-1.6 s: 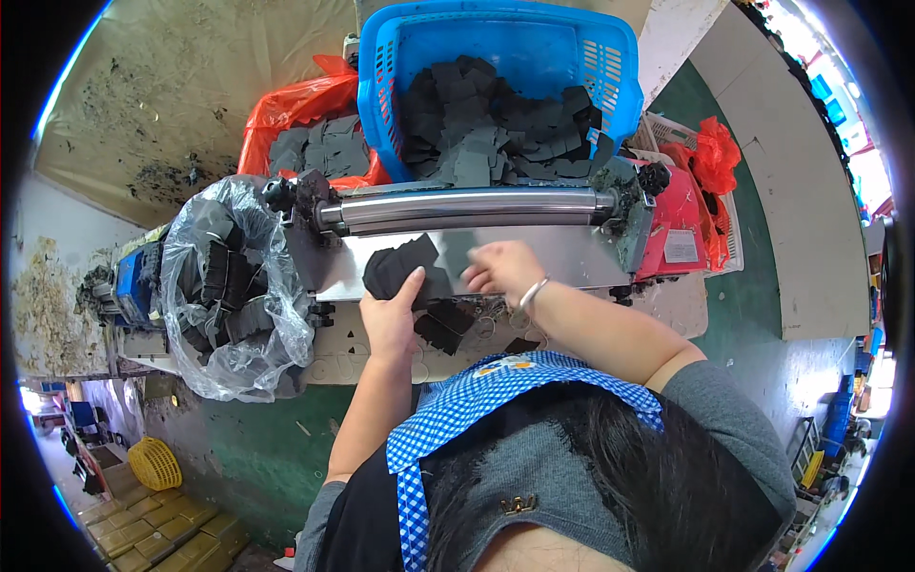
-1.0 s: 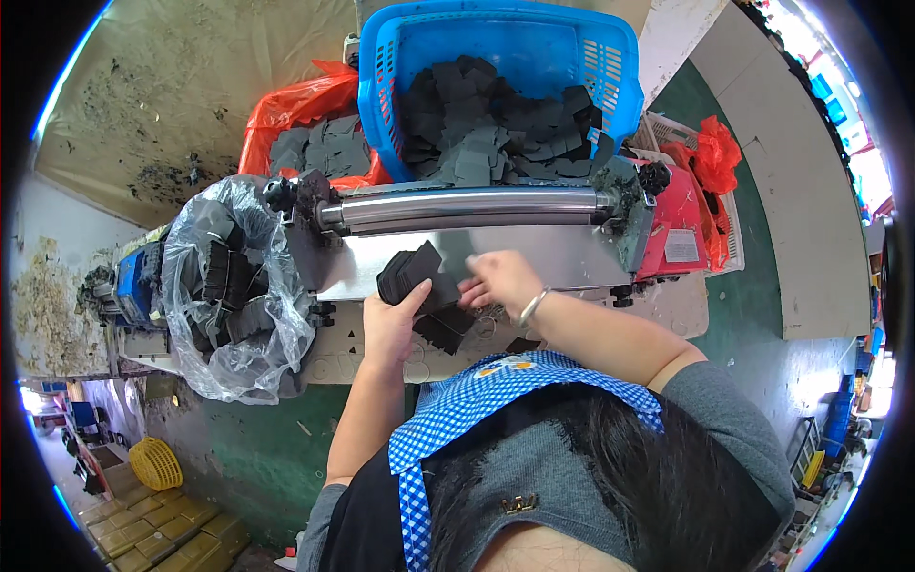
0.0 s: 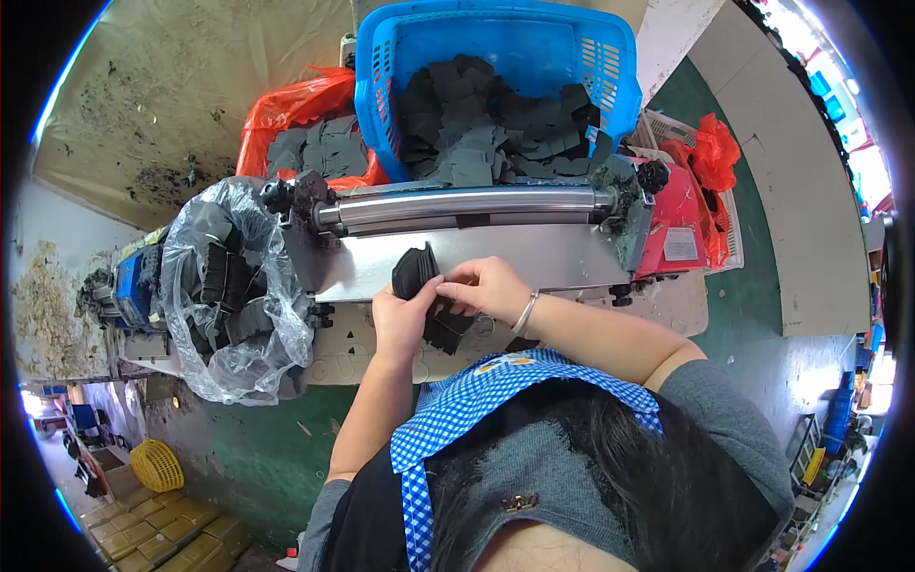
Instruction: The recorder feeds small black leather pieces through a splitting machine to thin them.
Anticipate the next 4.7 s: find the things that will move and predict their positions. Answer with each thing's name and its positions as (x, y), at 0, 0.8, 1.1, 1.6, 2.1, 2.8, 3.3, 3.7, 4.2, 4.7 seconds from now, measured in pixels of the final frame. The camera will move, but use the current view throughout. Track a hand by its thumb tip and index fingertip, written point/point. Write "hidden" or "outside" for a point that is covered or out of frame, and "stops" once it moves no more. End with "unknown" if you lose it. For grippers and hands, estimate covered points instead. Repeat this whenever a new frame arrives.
stack of black leather pieces: (415, 273) (419, 265) (403, 266) (408, 269) (414, 273) (430, 274) (430, 270) (425, 265) (431, 274) (438, 273)
left hand: (437, 277)/(433, 276) (431, 270)/(428, 268) (418, 266)/(417, 263) (424, 265)/(419, 256) (417, 271)/(417, 267) (428, 285)/(430, 281) (433, 280)/(434, 281) (430, 274)/(424, 283) (429, 276)/(431, 285) (441, 277)/(445, 280)
right hand: (444, 287)/(448, 292) (467, 254)/(466, 261) (489, 229)/(487, 242) (490, 237)/(485, 250) (459, 268)/(463, 264) (450, 291)/(447, 276) (446, 290)/(448, 284) (468, 256)/(468, 272) (454, 278)/(454, 282) (453, 282)/(451, 282)

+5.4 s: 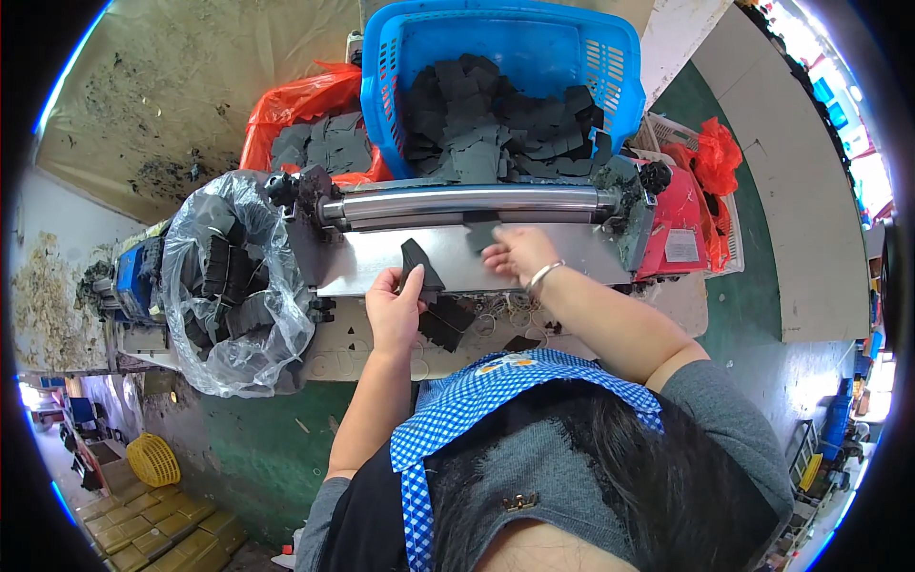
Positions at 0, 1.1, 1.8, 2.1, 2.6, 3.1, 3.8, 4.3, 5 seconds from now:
stack of black leather pieces: (419, 267) (441, 271) (443, 270) (438, 271) (414, 278) hidden hidden hidden hidden
thick bundle of black leather pieces: (446, 323) (446, 323) (446, 323) (446, 323) (446, 323) (448, 320) (413, 339) (420, 348) (433, 311)
left hand: (423, 268)/(424, 276) (442, 265)/(443, 278) (450, 279)/(453, 282) (447, 280)/(448, 279) (419, 276)/(422, 272) (461, 346)/(428, 319) (389, 351)/(416, 328) (440, 353)/(395, 320) (434, 327)/(402, 294)
right hand: (489, 230)/(485, 242) (452, 278)/(454, 285) (453, 297)/(460, 292) (450, 296)/(459, 298) (480, 251)/(484, 270) (508, 225)/(501, 238) (441, 363)/(414, 299) (450, 368)/(413, 304) (469, 323)/(445, 255)

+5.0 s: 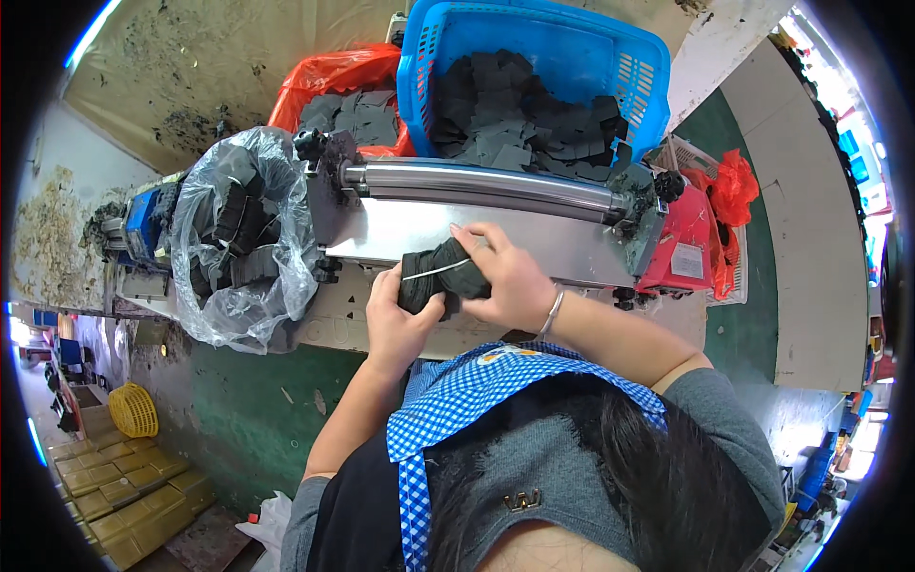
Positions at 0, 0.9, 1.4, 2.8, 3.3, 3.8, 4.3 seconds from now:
thick bundle of black leather pieces: (442, 275) (442, 252) (419, 255) (486, 244) (467, 281) (425, 290) (426, 291)
small stack of black leather pieces: hidden (395, 281) (370, 271) (460, 323) (450, 316) stops
left hand: (438, 298)/(412, 261) (363, 287)/(389, 262) (355, 293)/(384, 245) (437, 314)/(438, 308) (437, 291)/(443, 263) (416, 292)/(414, 279) (419, 298)/(413, 271)
right hand: (473, 297)/(461, 226) (478, 241)/(450, 240) (462, 240)/(428, 237) (511, 245)/(489, 230) (482, 288)/(469, 263) (488, 143)/(522, 142) (569, 112)/(588, 79)

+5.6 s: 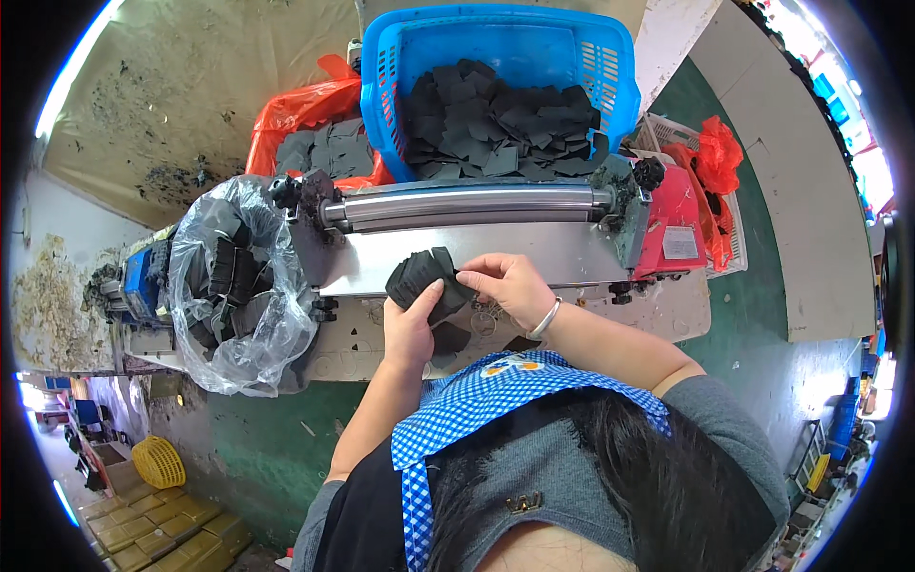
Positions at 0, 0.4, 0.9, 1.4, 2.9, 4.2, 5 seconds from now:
thick bundle of black leather pieces: (426, 283) (421, 282) (408, 273) (408, 268) (418, 259) (409, 259) (396, 261)
left hand: (439, 285)/(441, 268) (428, 283)/(431, 268) (425, 271)/(423, 260) (425, 264)/(422, 253) (430, 248)/(435, 251) (421, 256)/(423, 251) (411, 254)/(411, 246)
right hand: (463, 281)/(460, 277) (465, 271)/(466, 275) (471, 256)/(475, 269) (479, 237)/(479, 248) (466, 245)/(469, 256) (434, 260)/(442, 266) (448, 244)/(448, 257)

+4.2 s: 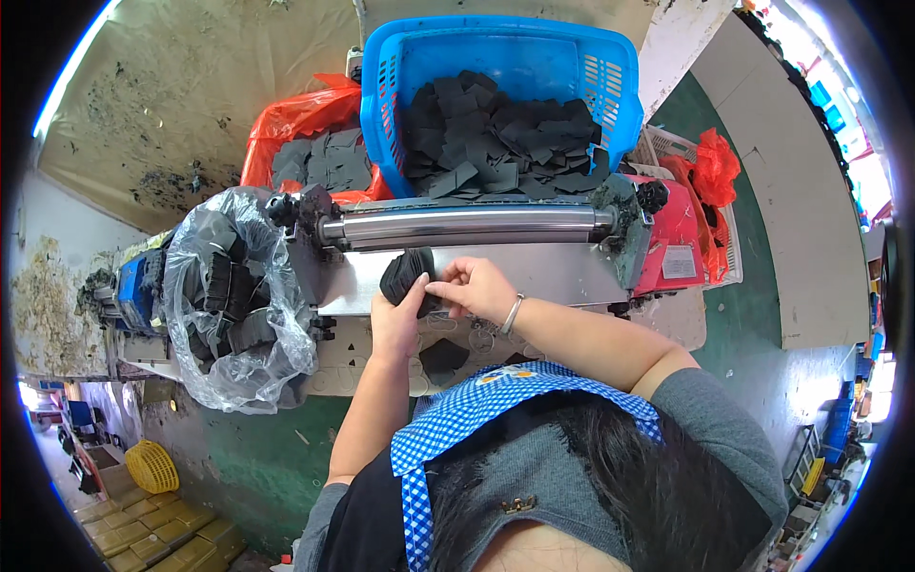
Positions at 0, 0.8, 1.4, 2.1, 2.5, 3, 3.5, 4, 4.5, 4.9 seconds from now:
thick bundle of black leather pieces: (410, 279) (397, 281) (398, 279) (388, 282) (397, 299) (402, 301) (396, 303) (403, 302) (379, 314) (376, 319)
left hand: (423, 277)/(425, 271) (413, 275)/(412, 266) (409, 273)/(407, 263) (392, 269)/(399, 269) (401, 293)/(413, 288) (411, 294)/(420, 287) (405, 297)/(407, 282) (409, 296)/(413, 284) (378, 313)/(386, 306) (374, 319)/(382, 312)
right hand: (436, 280)/(443, 285) (449, 264)/(449, 276) (435, 269)/(443, 275) (445, 265)/(443, 277) (471, 182)/(489, 204) (460, 186)/(484, 209) (541, 144)/(508, 166) (702, 214)/(718, 214) (581, 308)/(577, 320) (577, 309)/(570, 322)

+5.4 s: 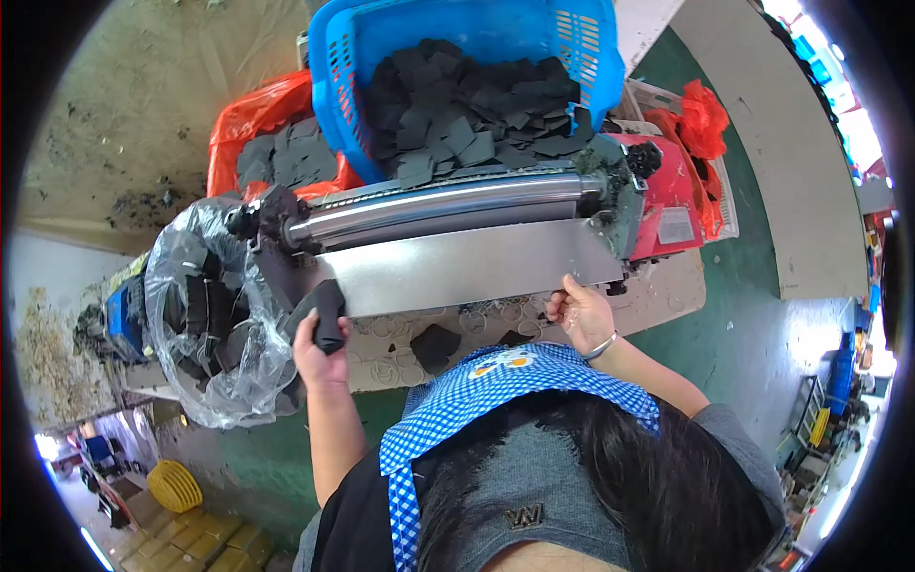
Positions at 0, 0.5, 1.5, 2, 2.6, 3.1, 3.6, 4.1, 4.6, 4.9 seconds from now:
thick bundle of black leather pieces: (320, 313) (326, 342) (326, 335) (327, 335) (323, 322) (336, 334) (340, 346) stops
long steel feed plate: (462, 267) (456, 286) (456, 284) (449, 282) (458, 272) (457, 282) stops
left hand: (314, 314)/(323, 307) (321, 340)/(331, 335) (321, 336)/(331, 327) (321, 334)/(332, 324) (317, 320)/(329, 314) (331, 337)/(342, 328) (335, 345)/(347, 338) stops
right hand: (570, 273)/(560, 289) (574, 279)/(563, 293) (474, 276)/(475, 257) (538, 245)/(557, 230) (664, 265)/(673, 260) (516, 281)/(517, 256) (504, 271)/(500, 255) (505, 269)/(501, 256) (533, 254)/(539, 241) (582, 235)/(598, 214)

